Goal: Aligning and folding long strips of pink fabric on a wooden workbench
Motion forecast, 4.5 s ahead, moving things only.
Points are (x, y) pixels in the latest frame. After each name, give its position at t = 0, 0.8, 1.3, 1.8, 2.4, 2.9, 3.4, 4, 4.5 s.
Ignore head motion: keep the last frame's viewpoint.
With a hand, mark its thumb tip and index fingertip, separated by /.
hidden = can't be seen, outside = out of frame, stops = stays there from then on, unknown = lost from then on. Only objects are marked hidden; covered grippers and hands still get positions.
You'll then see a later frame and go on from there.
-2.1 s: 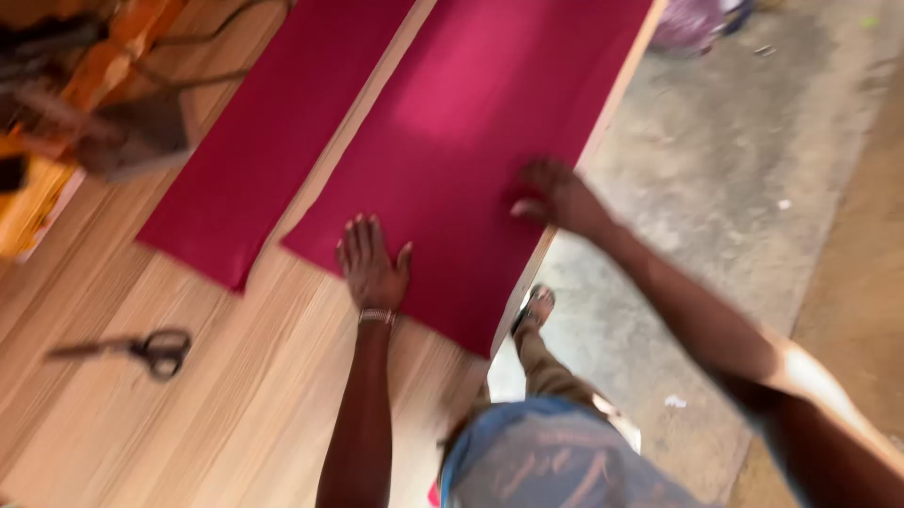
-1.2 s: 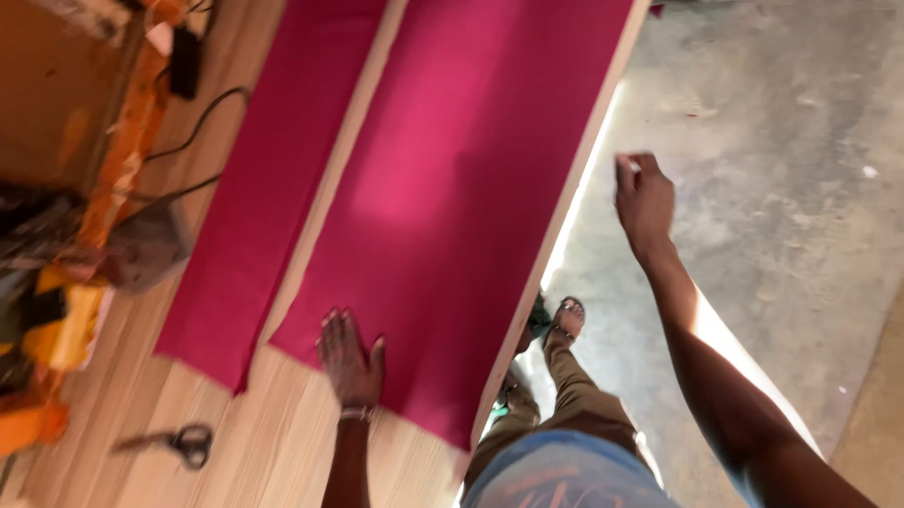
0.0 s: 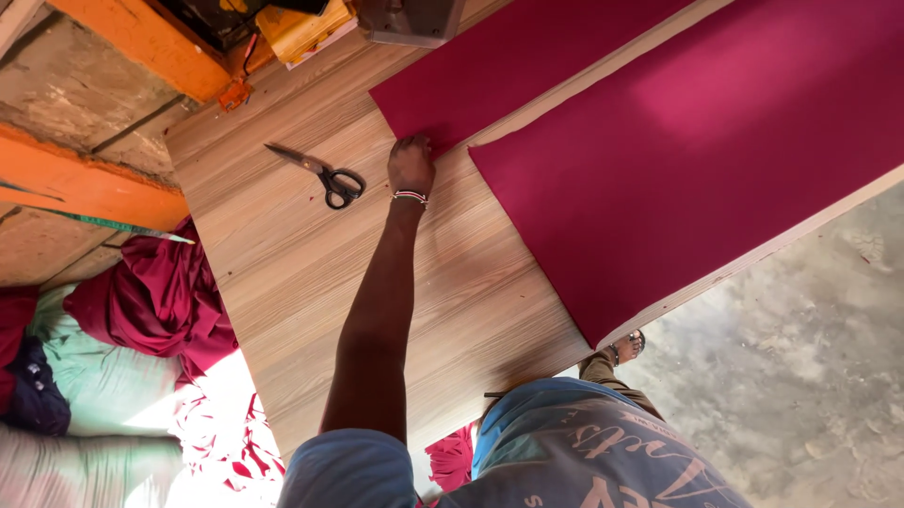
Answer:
long pink fabric strip: (516, 56) (557, 38) (717, 75) (689, 172) (697, 159) (699, 166) (712, 135) (691, 146) (673, 175)
left hand: (427, 151)/(427, 143) (443, 131)/(444, 137) (656, 241)/(656, 248) (515, 200)/(523, 205) (474, 172)/(479, 180) (470, 184)/(475, 189) (480, 169)/(473, 174) (485, 160)/(476, 163) (481, 156)/(472, 168)
right hand: (699, 454)/(684, 455) (699, 361)/(690, 365) (652, 241)/(645, 247) (659, 334)/(654, 344) (621, 366)/(628, 380) (622, 359)/(627, 372) (610, 355)/(615, 364) (607, 347)/(610, 352) (602, 346)/(602, 364)

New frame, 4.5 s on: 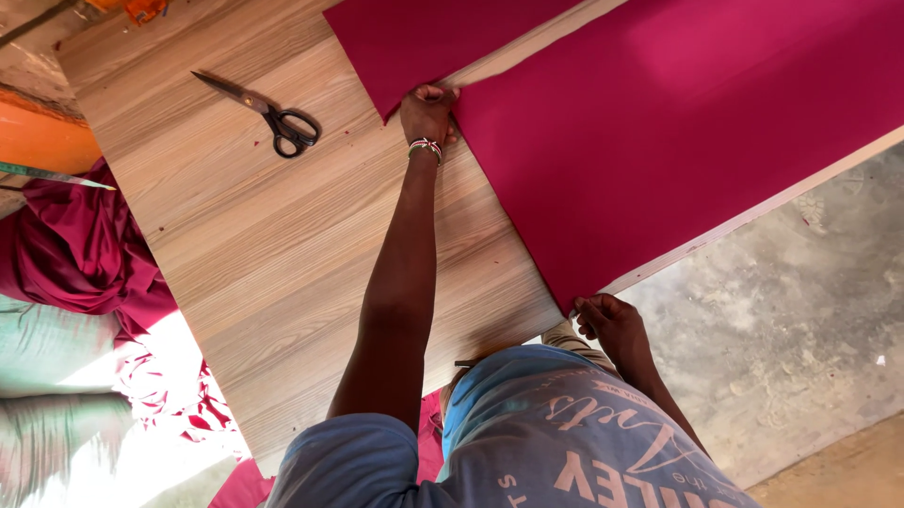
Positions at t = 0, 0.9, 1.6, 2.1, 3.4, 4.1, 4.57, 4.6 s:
long pink fabric strip: (664, 120) (657, 138) (789, 11) stops
long pink fabric strip: (431, 40) (431, 40) (431, 40) outside outside outside outside outside
left hand: (458, 86)/(447, 99) (443, 95)/(442, 97) (397, 85)/(394, 80) (386, 87)/(390, 90) (532, 125)/(540, 130) (606, 123)/(677, 121) (591, 124)/(583, 114) (587, 125)/(579, 116)
right hand: (578, 299)/(577, 317) (573, 300)/(573, 318) (587, 297)/(583, 315) (593, 303)/(589, 310) (629, 240)/(644, 224) (846, 320)/(851, 287) (859, 373)/(841, 365) (850, 375)/(831, 363)

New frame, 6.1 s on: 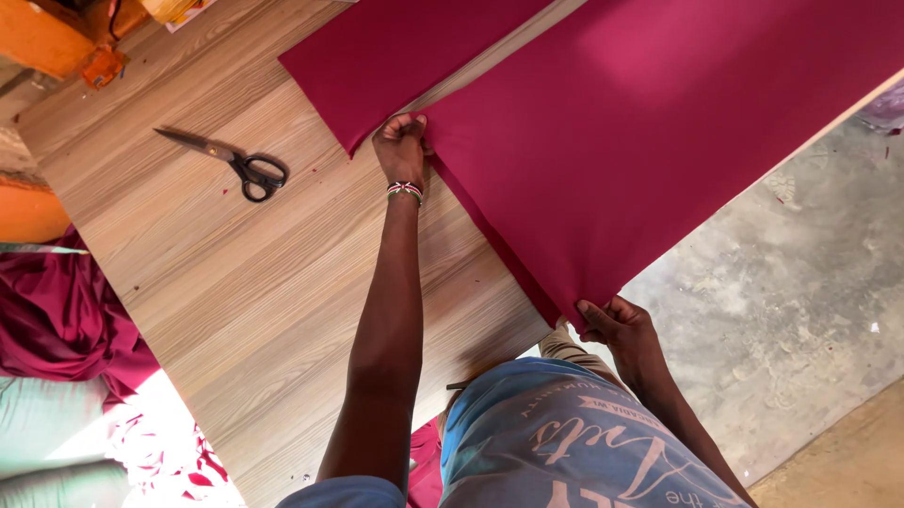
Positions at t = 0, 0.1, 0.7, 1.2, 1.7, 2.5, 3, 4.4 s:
long pink fabric strip: (643, 127) (633, 127) (615, 145) (609, 143) (600, 149) (597, 167) (607, 159) (595, 146)
left hand: (424, 119)/(423, 121) (423, 120)/(423, 122) (418, 119)/(417, 121) (416, 115)/(412, 116) (416, 118)/(413, 118) (412, 126)/(406, 124) (404, 120)/(396, 122) (400, 123)/(387, 124)
right hand: (578, 305)/(580, 311) (573, 305)/(578, 311) (568, 307)/(579, 321) (555, 304)/(562, 316) (550, 303)/(556, 317) (549, 308)/(552, 327) (549, 303)/(552, 317) (558, 308)/(557, 320)

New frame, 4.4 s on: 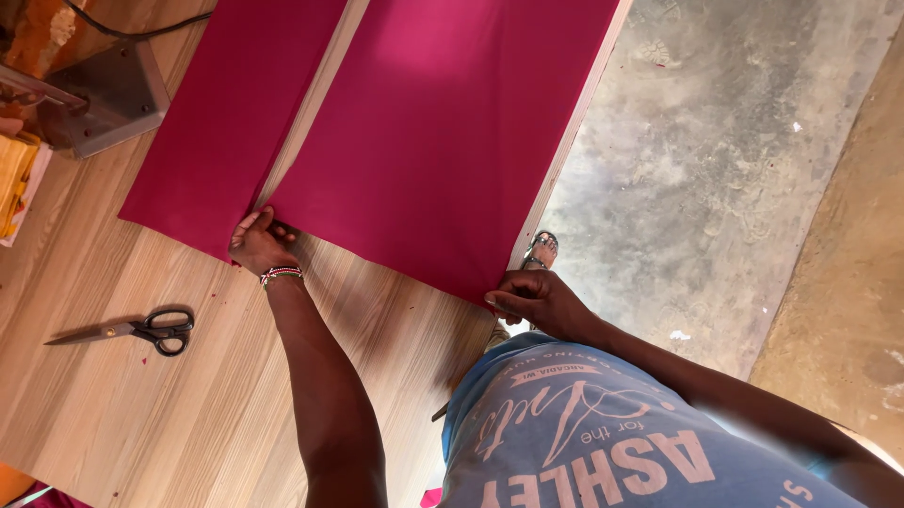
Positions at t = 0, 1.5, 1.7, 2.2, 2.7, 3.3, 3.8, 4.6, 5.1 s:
long pink fabric strip: (445, 134) (440, 139) (441, 143) (440, 147) (440, 135) (439, 158) (452, 174) (444, 128) (447, 120)
left hand: (272, 206)/(260, 214) (275, 210)/(266, 214) (279, 213)/(271, 217) (282, 214)/(274, 218) (279, 218)/(274, 222) (282, 221)/(275, 225) (271, 222)/(265, 222) (398, 239)/(353, 231) (381, 247)/(381, 250)
right hand: (488, 298)/(494, 308) (493, 300)/(500, 310) (495, 300)/(502, 311) (501, 237)/(505, 228) (526, 123)/(537, 83) (544, 188)/(517, 185) (506, 257)/(491, 253) (503, 223)/(490, 208) (502, 222)/(492, 208)

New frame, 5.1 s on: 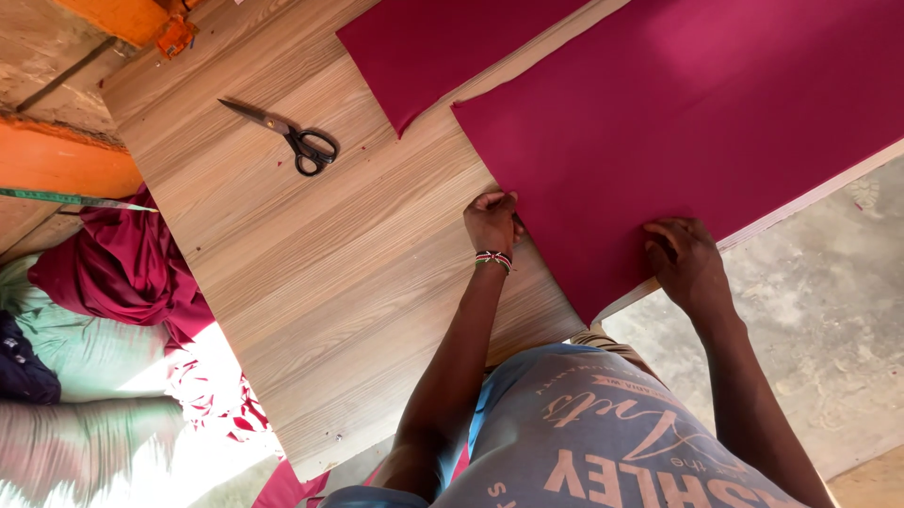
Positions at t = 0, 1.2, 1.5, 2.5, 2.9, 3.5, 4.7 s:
long pink fabric strip: (664, 120) (775, 89) (773, 91) (809, 92) (816, 91) (839, 96) (665, 114)
right hand: (645, 244)/(645, 226) (666, 227)/(675, 202) (704, 199)/(744, 174) (706, 200)/(744, 178) (704, 203)/(740, 179) (707, 203)/(741, 179) (715, 207)/(753, 180)

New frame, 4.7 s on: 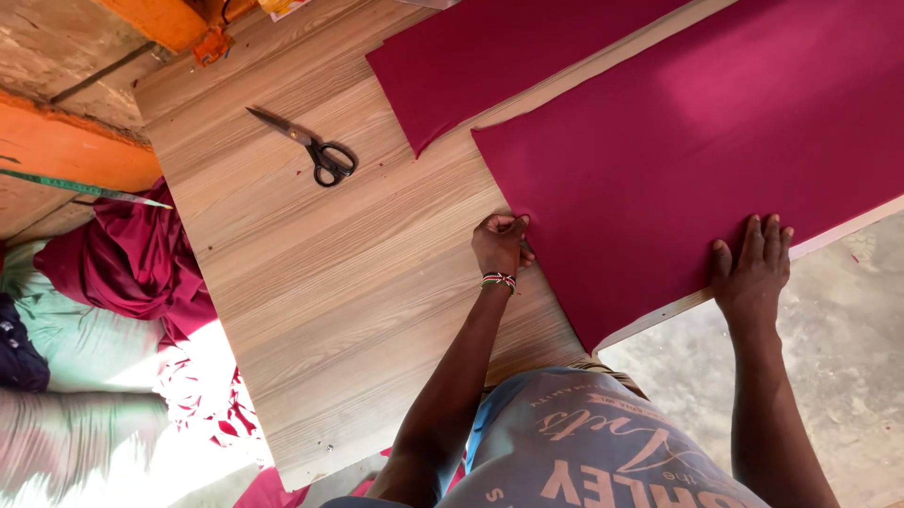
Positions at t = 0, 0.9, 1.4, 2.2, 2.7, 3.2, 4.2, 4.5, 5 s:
long pink fabric strip: (685, 148) (693, 159) outside outside outside outside hidden hidden hidden
long pink fabric strip: (501, 59) (501, 59) (558, 17) (672, 38) (848, 108) (729, 160) (678, 170) (675, 167) (668, 180)
left hand: (526, 217)/(520, 226) (528, 217)/(523, 223) (428, 131)/(431, 118) (561, 192)/(561, 191) (600, 236)/(599, 230) (483, 144)/(488, 148) (474, 132)/(479, 136) stops
right hand: (720, 244)/(758, 220) (621, 265)/(649, 230) (643, 269)/(667, 239) (612, 247)/(614, 224) (677, 274)/(672, 277) (633, 345)/(631, 357) (599, 336)/(593, 348) (590, 335)/(588, 354) (591, 342)/(590, 362)

